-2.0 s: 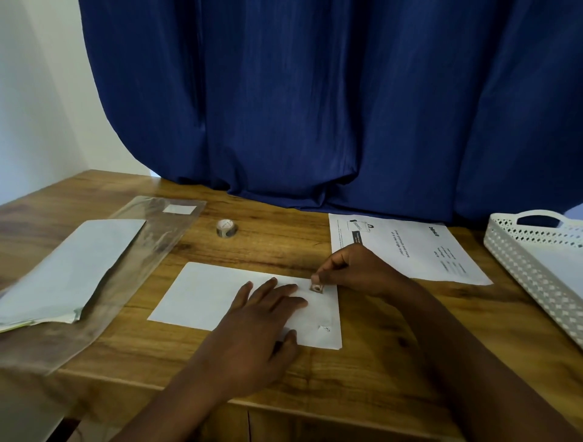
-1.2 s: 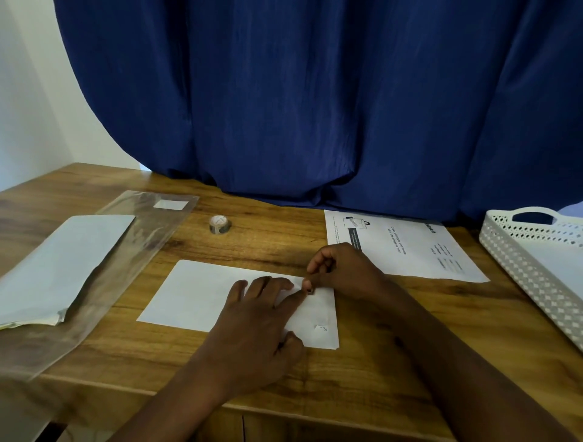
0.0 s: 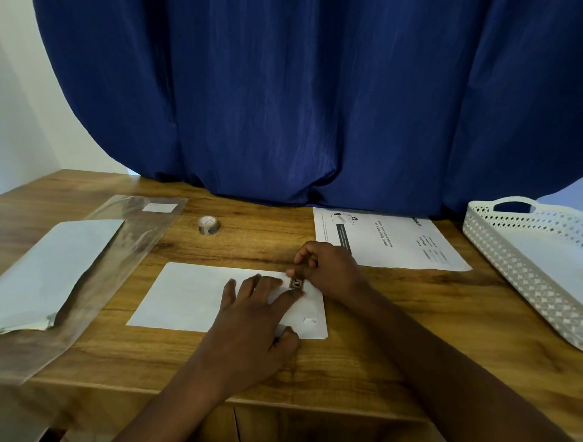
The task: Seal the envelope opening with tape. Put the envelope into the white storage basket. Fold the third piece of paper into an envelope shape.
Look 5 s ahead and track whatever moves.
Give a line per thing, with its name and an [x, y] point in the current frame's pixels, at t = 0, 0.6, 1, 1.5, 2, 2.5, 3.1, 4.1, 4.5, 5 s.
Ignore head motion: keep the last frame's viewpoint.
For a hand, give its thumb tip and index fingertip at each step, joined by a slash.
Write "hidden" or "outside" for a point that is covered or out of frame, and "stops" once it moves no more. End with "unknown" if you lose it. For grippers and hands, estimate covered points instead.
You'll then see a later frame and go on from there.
white envelope with closed end: [233, 299] [233, 299] [233, 299] [233, 299] [254, 288] [282, 250] [525, 207] outside [575, 276] [575, 276]
brown stamp-patterned tape piece: [297, 283] [297, 282] [297, 282] [297, 282] [313, 281] [344, 257] outside outside outside outside
printed sheet of paper: [385, 238] [385, 238] [385, 238] [385, 238] [385, 238] [385, 238] [385, 238] [385, 238] [383, 240] [329, 268]
left hand: [294, 329]/[299, 285] [295, 328]/[292, 282] [295, 328]/[290, 283] [274, 312]/[267, 258] [273, 326]/[291, 239] [309, 253]/[308, 195] [401, 271]/[404, 246] [388, 278]/[388, 245] [370, 267]/[363, 241] [288, 321]/[291, 285]
right hand: [286, 271]/[296, 264] [295, 267]/[295, 261] [291, 265]/[293, 259] [311, 228]/[303, 237] [293, 258]/[292, 259] [330, 243]/[322, 239] outside outside [434, 238]/[427, 228] [310, 320]/[309, 280]

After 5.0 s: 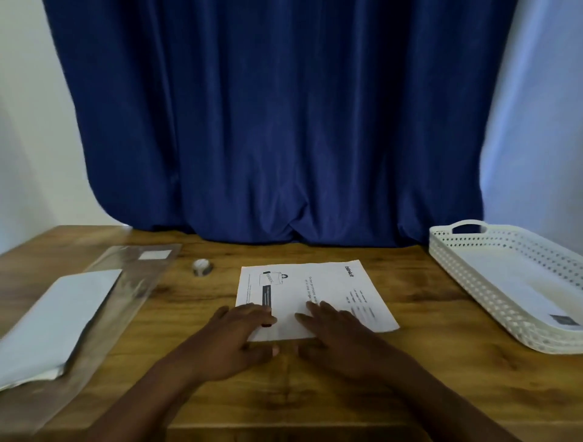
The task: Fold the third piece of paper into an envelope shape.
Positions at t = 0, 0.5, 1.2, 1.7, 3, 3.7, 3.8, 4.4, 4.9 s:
printed sheet of paper: [310, 298] [299, 305] [296, 304] [296, 304] [289, 306] [286, 306] [288, 305] [261, 299] [268, 310]
left hand: [276, 349]/[278, 317] [282, 300]/[282, 275] [277, 294]/[271, 271] [274, 319]/[265, 288] [293, 295]/[290, 275] [294, 298]/[293, 277] [295, 297]/[294, 277] [241, 230]/[252, 243] [280, 281]/[271, 252]
right hand: [296, 347]/[294, 311] [281, 287]/[285, 271] [306, 281]/[315, 260] [338, 299]/[359, 277] [356, 250]/[334, 274] [298, 302]/[322, 272] [310, 287]/[324, 280] [260, 248]/[263, 259] [285, 267]/[291, 258]

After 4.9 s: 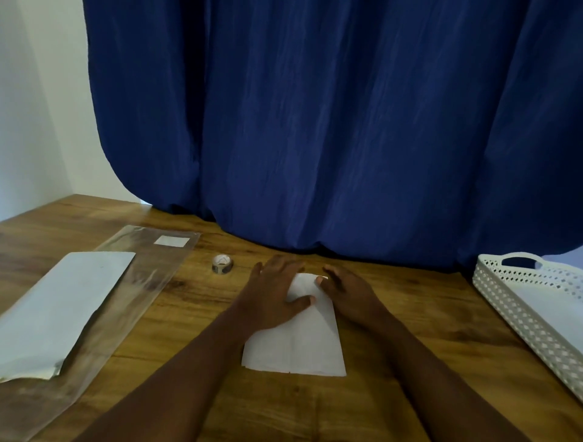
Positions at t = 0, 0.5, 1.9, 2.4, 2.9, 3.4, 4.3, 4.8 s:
printed sheet of paper: [295, 324] [290, 334] [324, 280] [316, 277] [318, 288] [316, 297] [320, 302] [327, 313]
left hand: [313, 294]/[303, 259] [314, 306]/[305, 271] [305, 256]/[312, 260] [315, 273]/[310, 260] [319, 283]/[316, 268] [296, 286]/[299, 260] [316, 311]/[303, 280] [315, 319]/[319, 290]
right hand: [318, 277]/[323, 266] [319, 284]/[324, 270] [329, 261]/[322, 253] [329, 261]/[322, 254] [336, 260]/[334, 260] [348, 277]/[356, 267] [331, 292]/[337, 272] [319, 322]/[323, 291]

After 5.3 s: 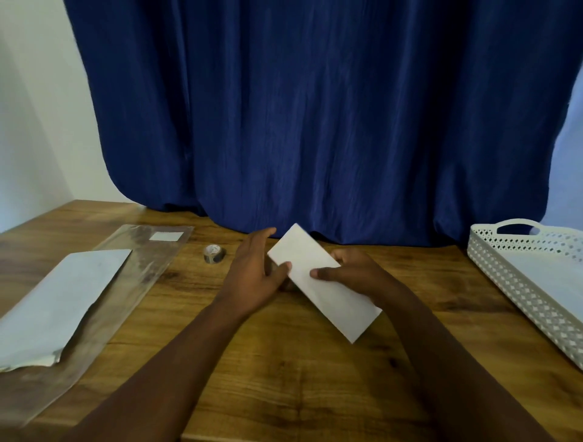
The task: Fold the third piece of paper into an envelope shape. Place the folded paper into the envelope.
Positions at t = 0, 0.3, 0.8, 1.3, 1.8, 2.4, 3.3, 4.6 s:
printed sheet of paper: [324, 283] [317, 279] [308, 278] [309, 279] [312, 274] [326, 274] [343, 266] [343, 272]
white envelope with torn yellow-edged flap: [56, 303] [56, 303] [56, 300] [52, 247] [217, 151] [288, 192] [282, 186] [293, 193]
left hand: [290, 261]/[273, 226] [258, 245]/[254, 222] [112, 296]/[68, 285] [59, 243]/[45, 246] [195, 175]/[200, 168] [272, 209]/[273, 201] [280, 213]/[279, 201] [287, 219]/[286, 207]
right hand: [309, 272]/[320, 266] [305, 267]/[308, 261] [295, 262]/[296, 258] [296, 263]/[298, 253] [293, 260]/[289, 246] [325, 235]/[317, 242] [337, 223]/[333, 232] [333, 226]/[335, 242]

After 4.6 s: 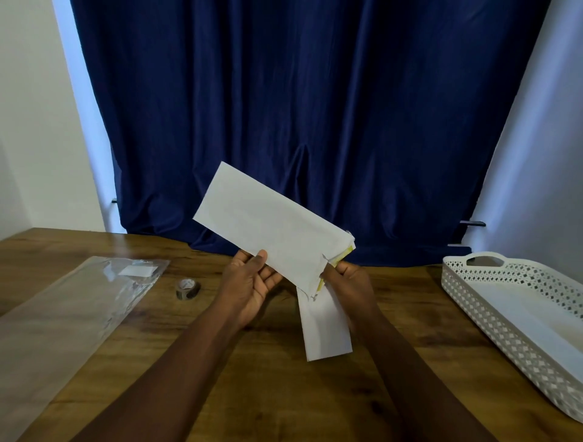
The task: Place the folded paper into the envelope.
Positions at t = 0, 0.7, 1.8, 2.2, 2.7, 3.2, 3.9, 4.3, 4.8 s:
printed sheet of paper: [323, 310] [298, 284] [317, 285] [299, 290] [297, 298] [307, 306] [310, 316] [291, 284] [298, 277]
white envelope with torn yellow-edged flap: [273, 230] [261, 269] [237, 260] [183, 251] [193, 249] [223, 249] [230, 249] [184, 246] [230, 256]
left hand: [267, 253]/[266, 241] [276, 242]/[291, 263] [261, 235]/[261, 251] [204, 217]/[194, 248] [213, 221]/[200, 247] [261, 231]/[210, 243] [278, 242]/[215, 239] [220, 225]/[183, 249] [262, 235]/[233, 253]
right hand: [314, 261]/[315, 278] [289, 295]/[284, 283] [295, 275]/[304, 261] [292, 284]/[296, 250] [294, 289]/[290, 279] [296, 283]/[304, 272] [298, 283]/[302, 285] [299, 296]/[307, 287] [287, 282]/[292, 278]

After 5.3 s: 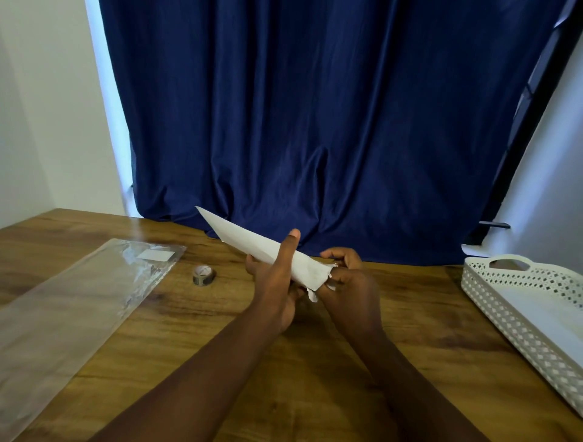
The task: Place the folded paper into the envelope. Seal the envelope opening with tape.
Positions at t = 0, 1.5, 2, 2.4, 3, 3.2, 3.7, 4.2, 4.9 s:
white envelope with torn yellow-edged flap: [265, 251] [315, 306] [310, 308] [310, 308] [310, 308] [310, 308] [310, 308] [310, 308] [302, 305]
small roll of patterned tape: [202, 274] [202, 274] [204, 272] [292, 259] [312, 271] [312, 272] [232, 249] [220, 257] [204, 267]
small torn tape piece: hidden hidden hidden hidden hidden [321, 272] [361, 255] [355, 254] [364, 255]
left hand: [298, 233]/[261, 246] [200, 243]/[187, 239] [214, 269]/[201, 267] [295, 271]/[287, 235] [315, 284]/[303, 242] [315, 283]/[303, 241] [238, 254]/[226, 230] [234, 262]/[220, 234] [327, 323]/[327, 295]
right hand: [310, 280]/[316, 278] [356, 294]/[372, 282] [351, 274]/[368, 254] [330, 261]/[330, 251] [322, 273]/[320, 265] [325, 270]/[323, 267] [368, 253]/[366, 253] [360, 252]/[359, 252] [369, 252]/[367, 254]

